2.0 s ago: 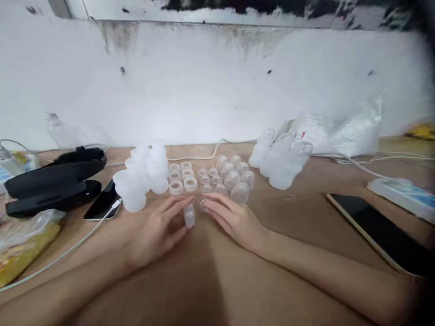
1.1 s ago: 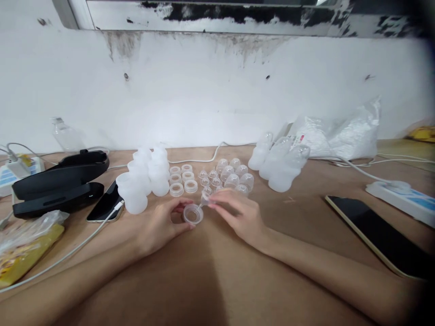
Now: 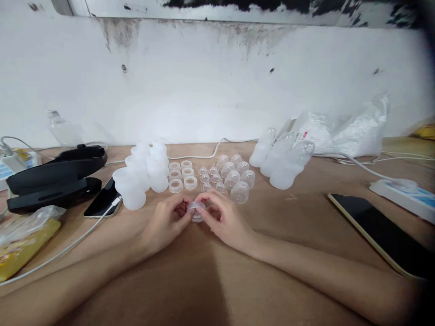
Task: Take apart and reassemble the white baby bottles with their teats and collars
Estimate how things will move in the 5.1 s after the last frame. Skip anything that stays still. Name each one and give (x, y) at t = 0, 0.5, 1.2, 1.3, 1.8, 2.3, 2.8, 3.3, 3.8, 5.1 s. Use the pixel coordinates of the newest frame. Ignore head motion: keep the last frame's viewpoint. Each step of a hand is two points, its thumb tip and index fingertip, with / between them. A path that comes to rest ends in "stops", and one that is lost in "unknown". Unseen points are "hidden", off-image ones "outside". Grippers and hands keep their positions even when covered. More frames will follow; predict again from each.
clear silicone teat: (197, 211) (194, 210) (193, 213) (192, 212) (196, 207) (196, 209) (196, 207) (195, 207) (194, 208) (195, 199)
left hand: (195, 209)/(196, 211) (192, 208)/(190, 206) (192, 210)/(188, 206) (192, 210)/(188, 205) (195, 205)/(196, 202) (196, 203)/(195, 206) (197, 214)/(196, 208) (193, 217)/(192, 211) (190, 213)/(195, 207) (193, 217)/(194, 201)
right hand: (200, 208)/(196, 207) (198, 212)/(196, 203) (197, 210)/(198, 207) (196, 209)/(197, 206) (199, 202)/(194, 202) (199, 205)/(197, 206) (199, 214)/(196, 206) (201, 218)/(202, 213) (201, 212)/(196, 208) (196, 213)/(203, 199)

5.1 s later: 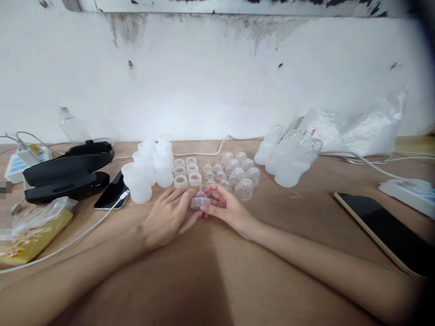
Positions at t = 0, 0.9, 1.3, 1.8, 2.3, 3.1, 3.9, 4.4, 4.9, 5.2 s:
translucent screw collar: (200, 203) (219, 193) (219, 193) (217, 198) (216, 205) (221, 200) (220, 202) (220, 203) (220, 205) (210, 189)
clear silicone teat: (200, 195) (220, 192) (221, 191) (223, 197) (225, 205) (230, 200) (229, 203) (229, 203) (230, 206) (221, 187)
white baby bottle body: (137, 183) (183, 190) (187, 194) (190, 206) (191, 204) (192, 201) (192, 202) (190, 203) (193, 205) (183, 195)
left hand: (198, 212)/(199, 196) (188, 201)/(186, 182) (190, 205)/(187, 182) (188, 212)/(194, 193) unknown
right hand: (201, 208)/(208, 196) (225, 190)/(218, 188) (227, 188)/(218, 188) (218, 207)/(213, 186) (215, 218)/(211, 193) (216, 210)/(216, 191) (215, 214)/(215, 194) (215, 215)/(214, 193) (215, 218)/(213, 196) (240, 175)/(239, 174)

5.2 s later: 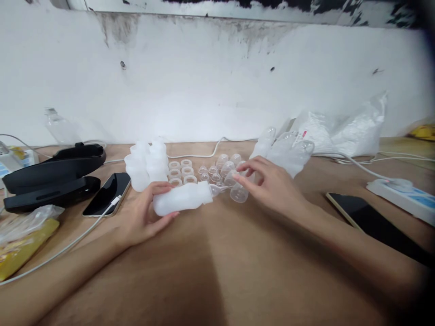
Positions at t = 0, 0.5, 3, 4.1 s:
translucent screw collar: (205, 192) (194, 177) hidden (325, 167)
clear silicone teat: (217, 190) (203, 170) hidden (333, 161)
white baby bottle body: (178, 198) (169, 192) hidden (306, 185)
clear dome bottle cap: (239, 191) (235, 172) hidden (332, 162)
left hand: (172, 214)/(171, 191) (164, 202)/(161, 187) (188, 235)/(193, 205) (189, 259)/(203, 213)

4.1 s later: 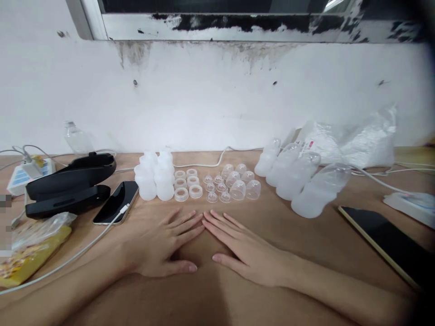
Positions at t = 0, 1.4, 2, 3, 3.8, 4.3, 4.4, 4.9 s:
translucent screw collar: (196, 191) (196, 191) (200, 217) (192, 210) (203, 221) (206, 218) (205, 217) (211, 228)
clear silicone teat: (225, 197) (225, 197) (226, 196) (220, 202) (206, 219) (206, 218) (205, 216) (211, 226)
left hand: (194, 272)/(208, 224) (195, 259)/(206, 222) (201, 229)/(205, 215) (195, 220)/(189, 206) (209, 233)/(203, 217) (207, 231)/(202, 215) (207, 230)/(203, 215) (207, 225)/(207, 226)
right hand: (214, 259)/(202, 221) (216, 248)/(206, 215) (226, 195)/(224, 194) (222, 208)/(215, 197) (219, 229)/(199, 217) (215, 219)/(209, 206) (212, 217)/(207, 208) (211, 222)/(210, 222)

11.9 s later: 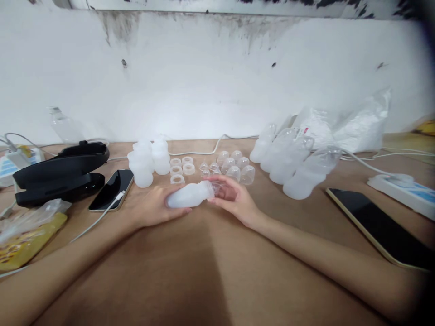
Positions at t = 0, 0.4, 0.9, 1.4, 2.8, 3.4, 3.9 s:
translucent screw collar: (207, 191) (206, 195) (210, 200) (212, 197) (216, 193) (215, 195) (215, 197)
clear silicone teat: (216, 189) (216, 195) (216, 200) (217, 198) (225, 194) stops
left hand: (189, 209)/(189, 186) (185, 208)/(189, 186) (185, 208)/(191, 189) (185, 207)/(189, 187) (180, 204)/(184, 185) (183, 211)/(184, 184) (183, 210)/(187, 187)
right hand: (210, 200)/(208, 182) (205, 204)/(201, 187) (208, 190)/(202, 197) (201, 211)/(201, 186) (207, 199)/(205, 185) stops

